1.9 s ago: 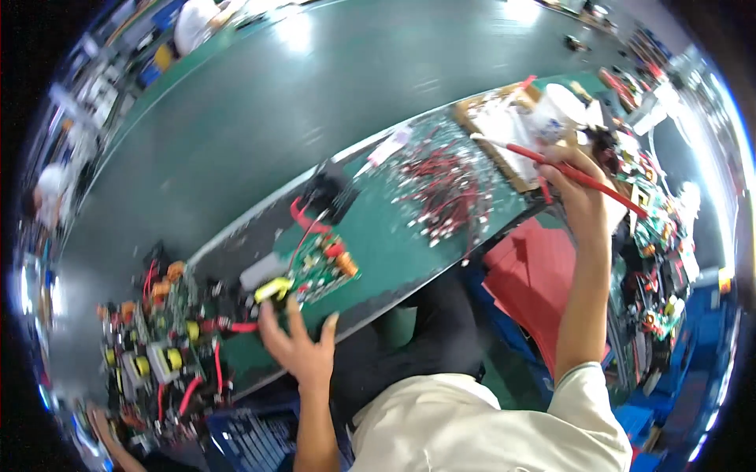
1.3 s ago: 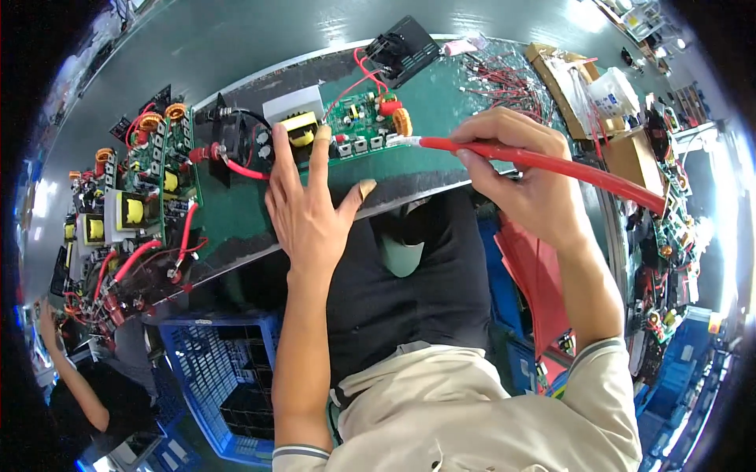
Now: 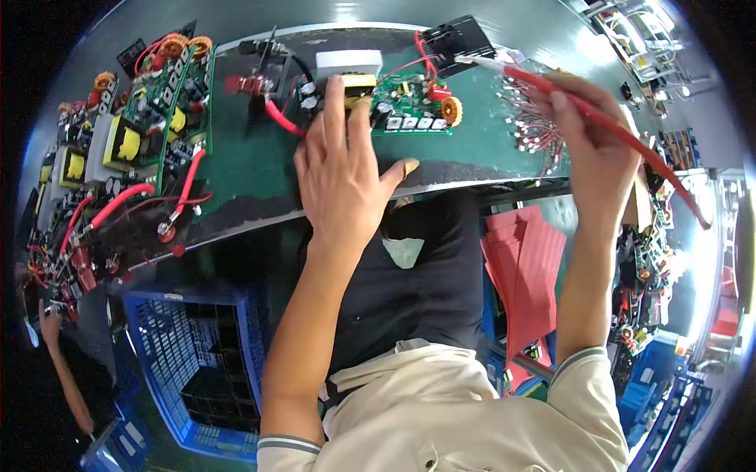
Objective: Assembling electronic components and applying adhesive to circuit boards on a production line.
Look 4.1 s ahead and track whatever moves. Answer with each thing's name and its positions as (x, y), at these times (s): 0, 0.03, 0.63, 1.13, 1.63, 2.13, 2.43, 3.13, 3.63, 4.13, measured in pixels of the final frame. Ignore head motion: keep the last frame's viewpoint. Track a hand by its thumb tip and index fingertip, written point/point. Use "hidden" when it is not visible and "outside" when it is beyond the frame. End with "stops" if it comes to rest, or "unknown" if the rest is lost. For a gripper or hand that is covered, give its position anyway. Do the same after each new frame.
red-handled brush: (602, 118) (612, 117) (559, 143) (585, 135) (521, 163) (653, 197) (595, 185) (584, 151) stops
green circuit board with fan and black panel: (360, 94) (360, 94) (360, 94) (360, 94) (360, 94) (360, 94) (360, 94) (338, 106) outside hidden
right hand: (536, 109)/(533, 87) (550, 105)/(548, 83) (490, 140)/(486, 123) (534, 112)/(533, 100) (455, 146)/(454, 130) (635, 166)/(640, 159) (587, 152)/(590, 137) (496, 151)/(493, 131) (476, 169)/(474, 147) (478, 164)/(472, 147)

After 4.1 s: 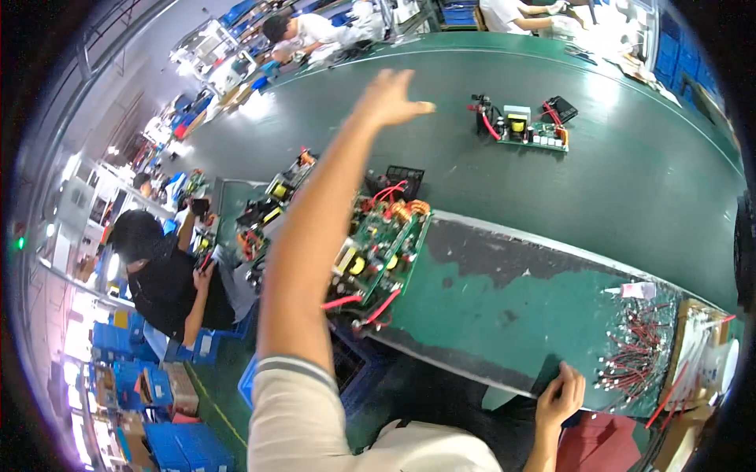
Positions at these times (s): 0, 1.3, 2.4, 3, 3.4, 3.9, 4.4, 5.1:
green circuit board with fan and socket panel: (255, 229) (255, 229) (255, 229) (265, 231) (271, 223) (260, 186) (367, 125) (511, 355)
left hand: (433, 113)/(402, 75) (240, 202)/(233, 190) (243, 247)/(236, 221) (250, 224)/(252, 234) (245, 222)/(249, 225) (213, 182)/(205, 174) (249, 154)/(259, 145) (462, 401)/(454, 378)
right hand: (564, 378)/(565, 365) (388, 416)/(368, 413) (417, 452)/(416, 432) (465, 381)/(445, 356) (481, 364)/(472, 340) (475, 384)/(470, 366) outside (543, 414)/(545, 396)

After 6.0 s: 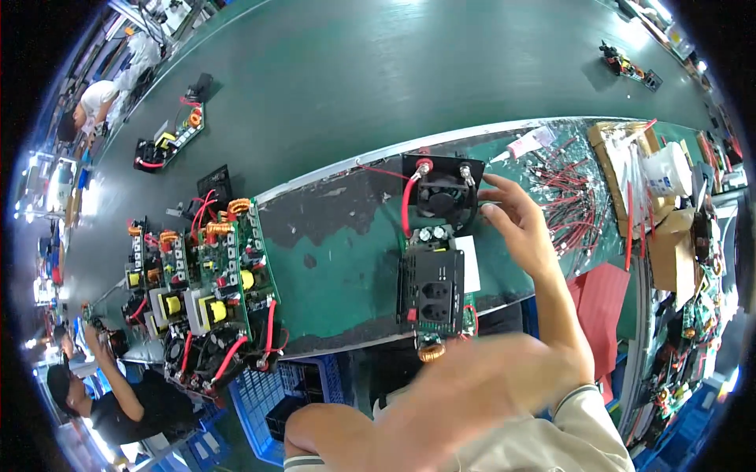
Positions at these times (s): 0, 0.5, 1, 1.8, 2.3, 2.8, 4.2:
green circuit board with fan and socket panel: (439, 262) (432, 260) (447, 282) (437, 278) (444, 275) (442, 274) (441, 282)
left hand: outside/(537, 363) (430, 200)/(432, 139) (455, 244)/(467, 208) (414, 268)/(423, 240) (419, 258)/(428, 222) (416, 260)/(427, 222) (452, 241)/(472, 214)
right hand: (484, 209)/(481, 176) (483, 163)/(472, 145) (371, 193)/(370, 198) (458, 226)/(454, 225) (457, 224)/(452, 226) (458, 231)/(450, 229) (448, 224)/(445, 221)

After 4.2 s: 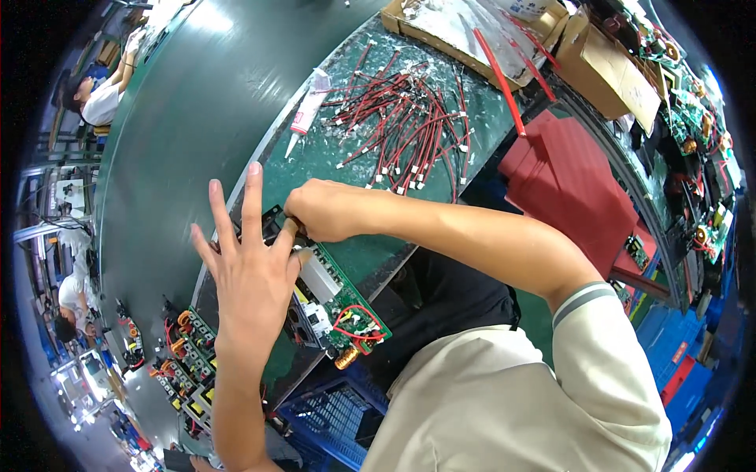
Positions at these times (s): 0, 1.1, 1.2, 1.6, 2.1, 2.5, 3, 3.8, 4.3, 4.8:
left hand: (296, 256)/(289, 224) (306, 268)/(285, 242) (306, 269)/(285, 243) (312, 272)/(301, 222) (321, 281)/(294, 229) (319, 279)/(283, 237) (318, 277)/(281, 241) (309, 272)/(278, 235) stops

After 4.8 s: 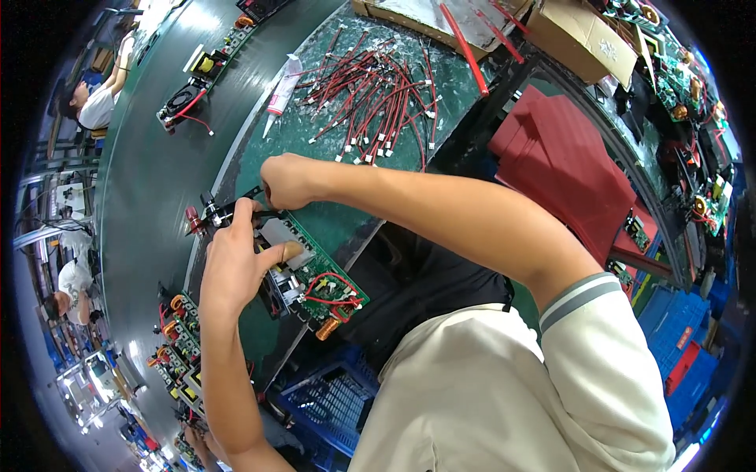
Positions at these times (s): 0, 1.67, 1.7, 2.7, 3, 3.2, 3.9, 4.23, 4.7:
green circuit board with fan and socket panel: (289, 257) (286, 262) (286, 262) (270, 261) stops
white adhesive tube: (283, 90) (283, 90) (283, 90) (272, 104) (283, 112) (278, 114) (185, 153) (234, 152) (233, 165)
left hand: (281, 249)/(254, 216) (291, 249)/(258, 215) (292, 249)/(258, 215) (272, 136)/(250, 111) (280, 142)/(269, 120) (270, 146)/(262, 130) (199, 183)/(200, 168) (240, 189)/(234, 171) (243, 202)/(238, 183)
right hand: (280, 203)/(281, 201) (264, 201)/(275, 184) (262, 195)/(273, 179) (288, 80)/(288, 71) (299, 74)/(301, 91) (294, 83)/(291, 87) (309, 141)/(301, 132) (224, 119)/(227, 128) (224, 117)/(226, 141)

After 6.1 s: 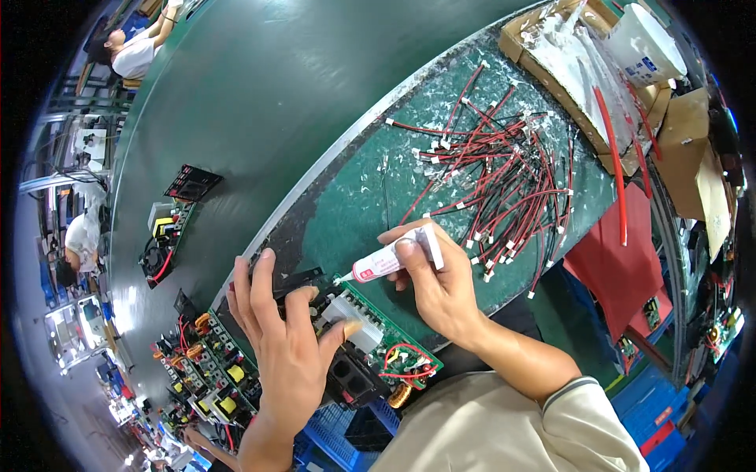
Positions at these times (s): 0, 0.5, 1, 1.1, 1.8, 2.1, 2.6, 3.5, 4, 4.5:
green circuit board with fan and socket panel: (352, 337) (353, 338) (354, 336) (354, 336) (339, 338) (346, 322) (347, 308) (324, 294) (308, 339) (308, 339)
white adhesive tube: (390, 258) (385, 264) (385, 263) (387, 262) (411, 188) stops
right hand: (401, 240)/(384, 242) (395, 246)/(380, 249) (394, 246)/(380, 247) (395, 246)/(380, 247) (447, 177)/(484, 105) (407, 337)/(388, 303) (424, 345)/(407, 321) (417, 220)/(423, 211) (336, 438)/(306, 390) (354, 452)/(346, 470)

